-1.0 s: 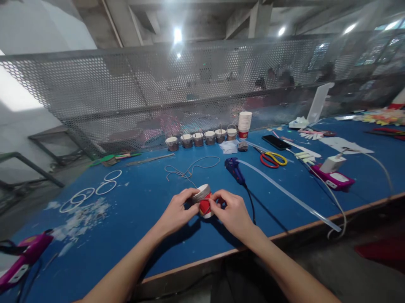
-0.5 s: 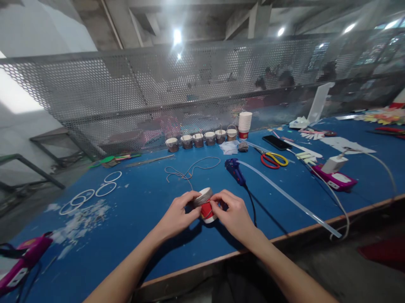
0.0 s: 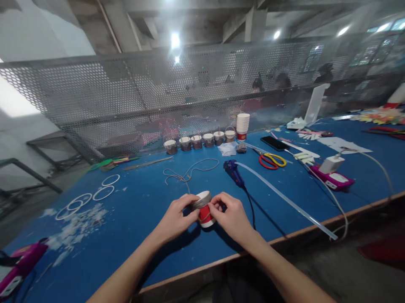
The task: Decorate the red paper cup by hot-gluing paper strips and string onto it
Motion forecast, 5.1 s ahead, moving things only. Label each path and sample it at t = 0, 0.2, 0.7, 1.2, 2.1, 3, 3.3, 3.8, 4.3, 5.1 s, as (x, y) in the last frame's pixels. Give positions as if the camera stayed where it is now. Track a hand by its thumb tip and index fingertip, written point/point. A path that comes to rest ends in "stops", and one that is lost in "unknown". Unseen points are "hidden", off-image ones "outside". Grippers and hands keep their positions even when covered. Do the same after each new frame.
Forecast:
red paper cup: (204, 210) (204, 209) (204, 210) (203, 213) (202, 202) (205, 209) (205, 214) (188, 186) (94, 192) outside
grey-brown twine: (202, 202) (203, 202) (202, 203) (202, 204) (198, 198) (201, 199) (203, 203) (180, 181) (106, 188) (111, 283)
left hand: (197, 210)/(201, 208) (197, 210)/(202, 208) (196, 211)/(201, 209) (195, 207)/(198, 210) (199, 213)/(203, 198) (197, 213)/(207, 199) (193, 214)/(205, 206) (178, 188)/(183, 182) (100, 211)/(103, 197) outside
right hand: (212, 204)/(211, 210) (211, 205)/(212, 210) (213, 204)/(212, 210) (214, 202)/(213, 209) (205, 207)/(200, 205) (211, 192)/(212, 196) (232, 176)/(231, 182) (218, 201)/(215, 198) (189, 206)/(180, 209) (49, 228)/(64, 227)

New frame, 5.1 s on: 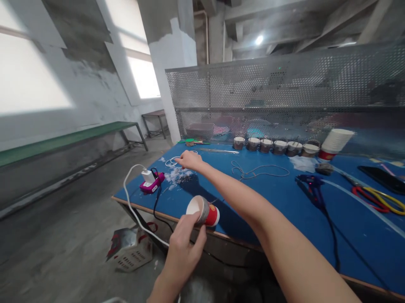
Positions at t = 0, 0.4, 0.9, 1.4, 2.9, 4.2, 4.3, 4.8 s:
red paper cup: (204, 212) (196, 203) (219, 200) (242, 191) (255, 182) (253, 188) stops
grey-brown twine: (205, 210) (195, 202) (219, 191) (244, 185) (254, 177) (251, 179) (252, 176) (251, 180)
left hand: (202, 227)/(205, 217) (193, 216)/(194, 207) (211, 183)/(212, 195) (242, 172)/(236, 187) (197, 167)/(197, 168) (247, 181)/(249, 179) (246, 180)/(247, 178) (247, 183)/(249, 181)
right hand: (176, 163)/(179, 166) (194, 174)/(191, 177) (244, 179)/(243, 185) (255, 188)/(246, 183) (268, 178)/(265, 179) (261, 179)/(257, 177) (262, 179)/(259, 179) (259, 187)/(260, 188)

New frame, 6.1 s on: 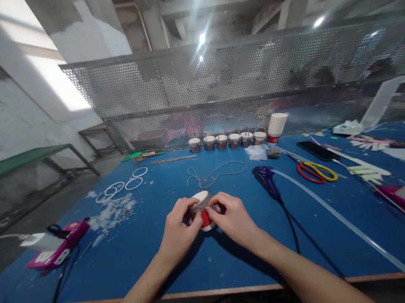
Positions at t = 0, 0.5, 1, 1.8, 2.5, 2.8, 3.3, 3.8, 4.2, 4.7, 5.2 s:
red paper cup: (204, 211) (204, 212) (200, 199) (210, 201) (224, 191) (222, 192) (222, 193) (222, 195) stops
blue hot glue gun: (266, 181) (266, 181) (266, 181) (267, 177) (257, 198) (255, 205) (252, 207) (254, 206) (254, 208) (257, 207) (258, 208)
grey-brown twine: (201, 205) (200, 204) (194, 195) (206, 196) (221, 186) (221, 187) stops
left hand: (198, 211)/(202, 207) (198, 211)/(199, 211) (193, 206)/(194, 198) (205, 205)/(207, 197) (217, 195)/(223, 188) (217, 197)/(224, 192) (217, 198)/(224, 193) (218, 197)/(225, 194) (217, 197)/(226, 193) (217, 198)/(225, 194) (215, 200)/(222, 194)
right hand: (210, 209)/(211, 215) (211, 208)/(210, 213) (213, 235)/(204, 236) (261, 181)/(265, 179) (251, 204)/(252, 206) (248, 210)/(254, 216) (246, 211)/(251, 216) (247, 210)/(252, 217) (247, 213)/(251, 218) (249, 210)/(256, 218) (250, 209)/(261, 220)

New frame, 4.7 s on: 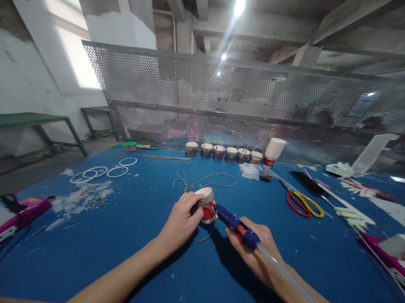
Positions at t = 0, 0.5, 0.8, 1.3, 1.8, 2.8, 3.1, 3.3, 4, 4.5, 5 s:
blue hot glue gun: (237, 226) (238, 227) (241, 224) (238, 227) (237, 228) (240, 224) (241, 222) (245, 216) (240, 224) (245, 216) (242, 219)
right hand: (229, 229)/(235, 239) (230, 228)/(239, 242) (231, 227)/(241, 242) (230, 230)/(234, 241) (230, 230)/(237, 243) (231, 226)/(242, 242) (231, 225)/(242, 241) (235, 219)/(246, 237) (231, 226)/(242, 241) (233, 219)/(246, 238) (232, 223)/(246, 241)

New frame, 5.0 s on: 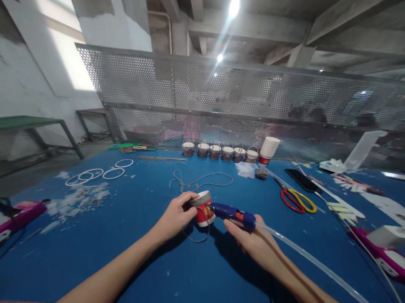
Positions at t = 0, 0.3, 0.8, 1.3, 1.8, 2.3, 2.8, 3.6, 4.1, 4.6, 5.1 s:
red paper cup: (204, 209) (204, 209) (207, 207) (208, 211) (212, 220) (212, 220) (210, 222) (217, 217) (207, 199) stops
blue hot glue gun: (234, 215) (241, 205) (237, 202) (225, 208) (232, 203) (231, 206) (231, 206) (235, 201) (242, 207) (234, 216) (230, 220)
grey-brown twine: (202, 200) (201, 199) (204, 198) (204, 204) (209, 209) (209, 210) (208, 212) (214, 206) (205, 192) stops
left hand: (195, 209)/(203, 205) (195, 206)/(201, 203) (201, 206)/(204, 203) (206, 208)/(209, 209) (208, 216)/(213, 216) (208, 215)/(207, 219) (208, 216)/(213, 214) (214, 216)/(214, 215) (203, 203)/(207, 203) (202, 202)/(206, 201) (200, 203)/(205, 201)
right hand: (225, 220)/(239, 237) (233, 209)/(245, 231) (222, 213)/(226, 211) (216, 215)/(220, 211) (220, 212)/(224, 208) (219, 214)/(223, 211) (218, 214)/(223, 212) (224, 208)/(227, 207) (230, 211)/(231, 223) (223, 219)/(233, 234) (222, 221)/(233, 235)

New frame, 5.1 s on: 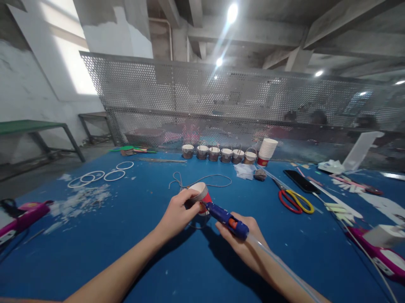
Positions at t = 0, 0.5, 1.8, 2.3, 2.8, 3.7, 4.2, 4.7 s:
red paper cup: (202, 198) (202, 203) (202, 208) (203, 207) (204, 205) (213, 212) (214, 215) (213, 216)
blue hot glue gun: (227, 220) (232, 213) (237, 207) (235, 211) (243, 202) (232, 202) (232, 203) (239, 198)
grey-brown twine: (201, 193) (200, 195) (200, 196) (201, 197) (200, 195) (211, 205) stops
left hand: (198, 204)/(203, 202) (196, 204)/(202, 203) (193, 207)/(199, 204) (193, 207)/(199, 205) (194, 205)/(199, 203) (215, 212)/(218, 212) (214, 214)/(214, 218) (208, 213)/(211, 213)
right hand: (219, 221)/(230, 235) (221, 218)/(233, 233) (225, 212)/(240, 230) (224, 215)/(239, 230) (233, 204)/(246, 228) (220, 211)/(223, 209) (220, 211)/(224, 209) (226, 204)/(229, 205)

